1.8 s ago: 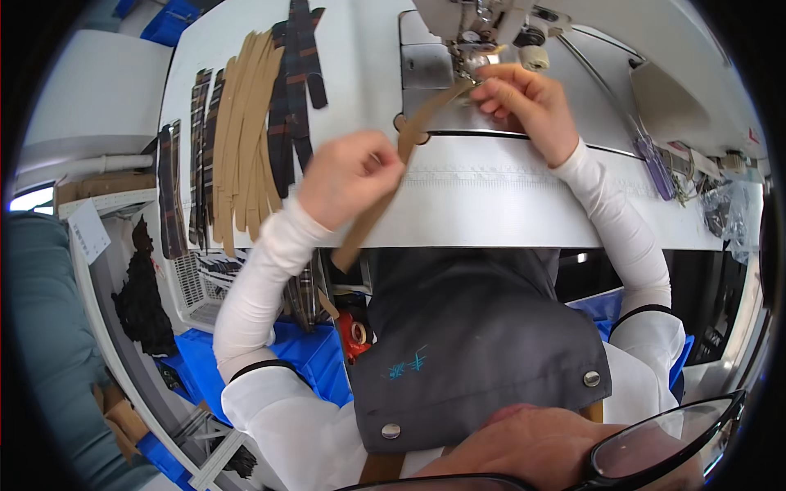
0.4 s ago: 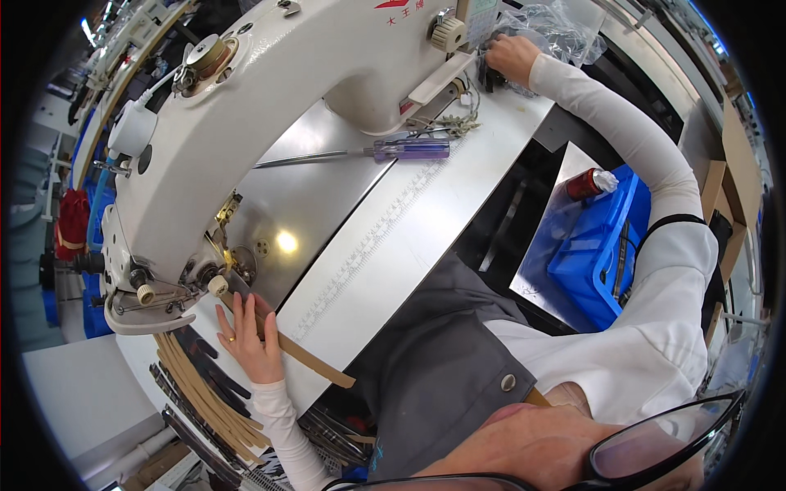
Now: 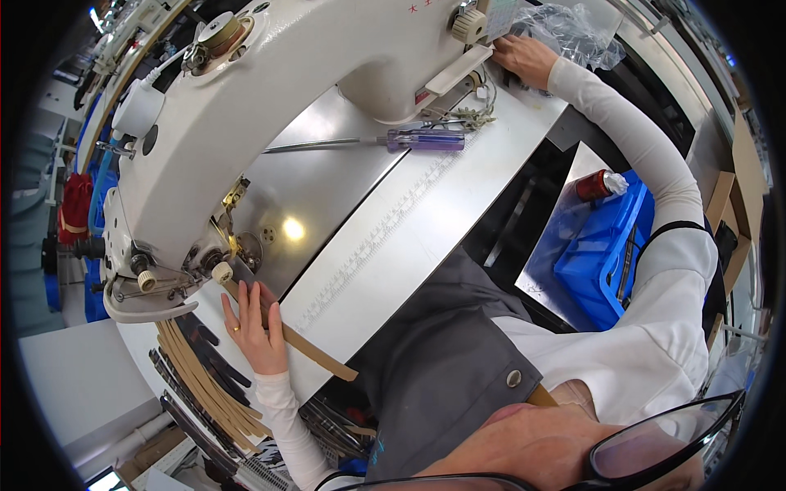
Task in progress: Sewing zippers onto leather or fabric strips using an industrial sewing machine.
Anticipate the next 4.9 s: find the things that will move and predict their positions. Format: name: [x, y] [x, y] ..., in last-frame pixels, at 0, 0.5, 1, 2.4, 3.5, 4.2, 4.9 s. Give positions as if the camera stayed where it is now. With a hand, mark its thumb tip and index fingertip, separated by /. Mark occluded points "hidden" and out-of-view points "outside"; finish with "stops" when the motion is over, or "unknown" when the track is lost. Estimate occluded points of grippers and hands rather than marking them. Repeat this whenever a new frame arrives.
dark olive metal zipper: hidden hidden hidden hidden [516, 71] [390, 265] [385, 342]
clear plastic bag of zippers: [567, 33] [567, 33] [531, 47] [549, 58] stops
left hand: [271, 308]/[255, 286] [269, 305]/[255, 283] [275, 308]/[264, 288] [275, 313]/[269, 293] [278, 314]/[270, 296] [385, 290]/[389, 268] [375, 382]/[377, 364]
right hand: [513, 58]/[494, 48] [507, 86]/[495, 73] outside/[561, 15] [512, 70]/[497, 57] [511, 64]/[510, 58] [405, 325]/[412, 314] [387, 341]/[392, 319]

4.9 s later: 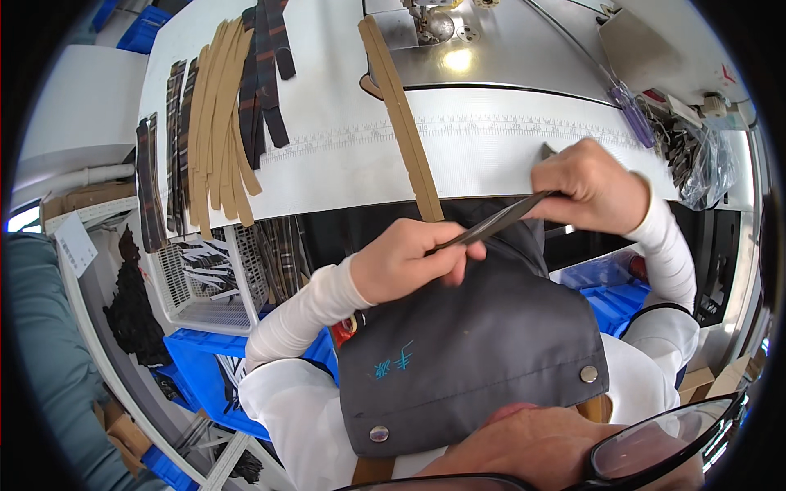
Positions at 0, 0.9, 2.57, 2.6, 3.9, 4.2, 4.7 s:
tan fabric strip: [400, 117] [400, 117] [429, 117] stops
dark olive metal zipper: [516, 211] [497, 167] [490, 126] [490, 126] [455, 103] [448, 115] [451, 116]
left hand: [455, 244]/[469, 228] [494, 228]/[517, 229] [427, 88]/[425, 48] [427, 88]/[423, 48] [413, 70]/[419, 45] [412, 69]/[417, 47] [414, 70]/[423, 41]
right hand: [529, 211]/[551, 197] [529, 185]/[507, 134] [511, 96]/[491, 75] [512, 96]/[491, 75] [457, 58]/[447, 41] [451, 63]/[445, 49] [450, 64]/[445, 49]

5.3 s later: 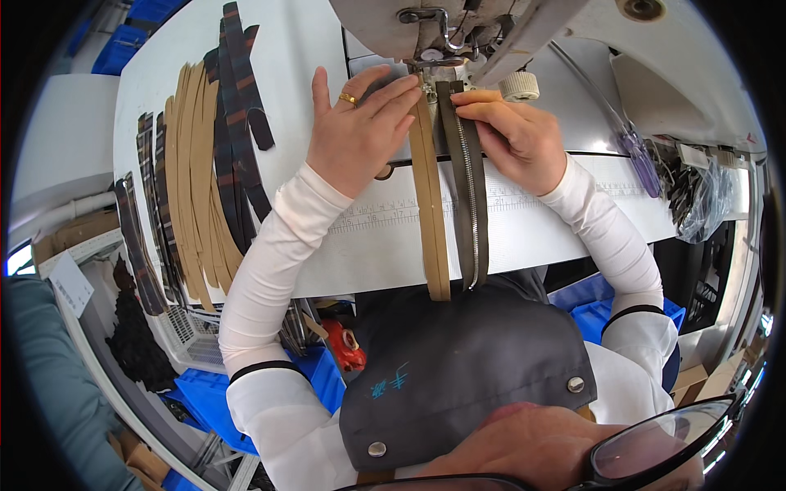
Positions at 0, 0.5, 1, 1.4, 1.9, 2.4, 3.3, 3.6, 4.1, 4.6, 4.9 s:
dark olive metal zipper: [469, 183] [455, 183] [455, 182] [454, 182] [455, 183] [452, 180] [459, 180] [454, 179] [451, 186] [455, 184] [447, 186]
dark plaid fabric strip: hidden hidden hidden hidden hidden hidden hidden hidden [162, 190] [171, 167] [331, 283]
left hand: [403, 122]/[413, 96] [404, 119]/[410, 100] [405, 121]/[416, 96] [405, 117]/[419, 88] [404, 118]/[419, 91] [407, 117]/[417, 97] [167, 145]/[162, 151] [162, 144]/[161, 143] [158, 149]/[158, 146] [165, 146]/[162, 139] [341, 287]/[346, 256]
right hand: [478, 123]/[468, 110] [449, 118]/[441, 103] [449, 118]/[443, 108] [449, 119]/[444, 108] [451, 123]/[445, 110] [446, 141]/[431, 101] [450, 140]/[433, 103] [443, 138]/[430, 103] [440, 140]/[426, 105] [442, 138]/[429, 103] [436, 140]/[422, 105]

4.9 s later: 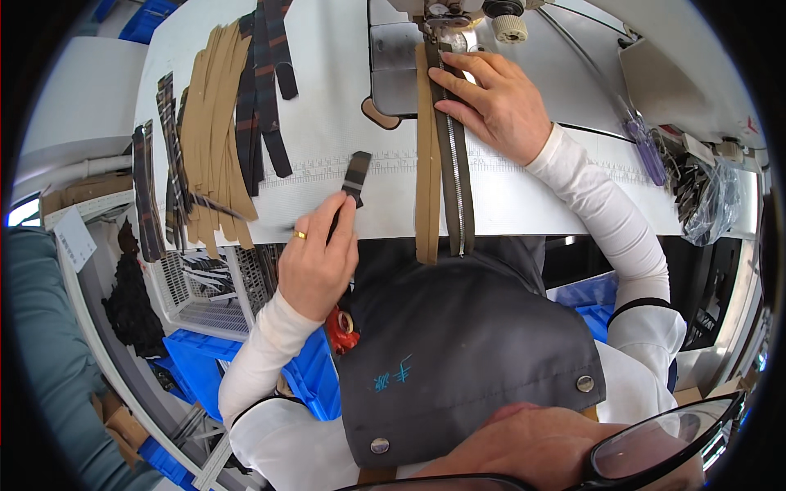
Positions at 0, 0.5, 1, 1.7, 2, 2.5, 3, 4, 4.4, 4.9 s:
dark plaid fabric strip: [329, 231] [365, 213] [408, 163] [412, 165] [414, 161] [374, 221] [375, 230] [416, 153] [419, 151] [419, 147]
left hand: [339, 238]/[348, 204] [367, 229]/[364, 161] [402, 119]/[407, 77] [164, 109]/[160, 108] [354, 113]/[374, 71] [372, 257]/[386, 175] [360, 266]/[391, 187] [408, 84]/[434, 61] [410, 85]/[432, 66] [413, 79]/[431, 63]
right hand: [446, 104]/[436, 70] [453, 102]/[439, 68] [434, 121]/[443, 69] [422, 132]/[441, 69] [427, 132]/[444, 71] [444, 101]/[445, 70] [451, 101]/[444, 75] [451, 107]/[447, 76] stops

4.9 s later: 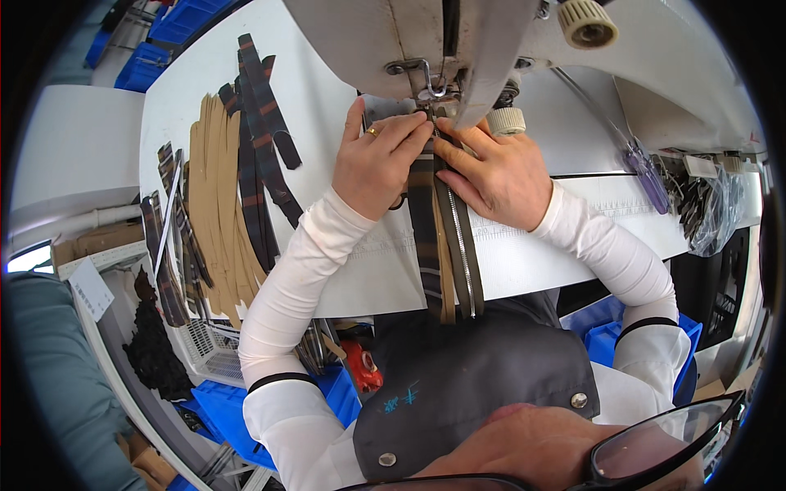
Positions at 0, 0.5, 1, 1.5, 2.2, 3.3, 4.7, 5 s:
left hand: [408, 147]/[424, 128] [411, 150]/[422, 131] [408, 147]/[422, 129] [405, 148]/[420, 128] [411, 162]/[430, 130] [413, 159]/[431, 128] [428, 159]/[434, 121] [423, 161]/[440, 135]
right hand: [449, 176]/[443, 145] [451, 178]/[444, 145] [449, 177]/[443, 146] [448, 179]/[444, 148] [450, 169]/[448, 127] [453, 153]/[448, 126] [456, 149]/[449, 119] [455, 148]/[449, 117]

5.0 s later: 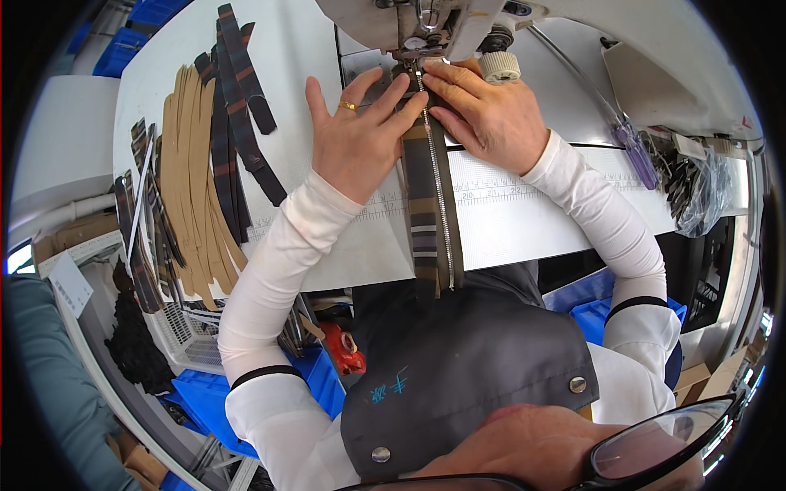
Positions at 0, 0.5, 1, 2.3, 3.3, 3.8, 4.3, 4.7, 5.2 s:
tan fabric strip: [437, 277] [437, 277] [437, 277] [437, 277] [434, 293] [432, 281] [439, 266] [435, 254] [437, 189]
left hand: [403, 126]/[422, 99] [402, 129]/[418, 97] [409, 127]/[420, 94] [413, 122]/[422, 88] [407, 262]/[426, 251] [421, 265]/[428, 250] [417, 261]/[421, 256] [424, 263]/[419, 261] [406, 263]/[428, 254]
right hand: [438, 111]/[433, 81] [440, 107]/[429, 77] [453, 96]/[435, 68] [453, 66]/[464, 82] [468, 272]/[440, 258] [470, 269]/[445, 256] [468, 284]/[460, 277] [450, 289]/[446, 283] [460, 275]/[445, 241]

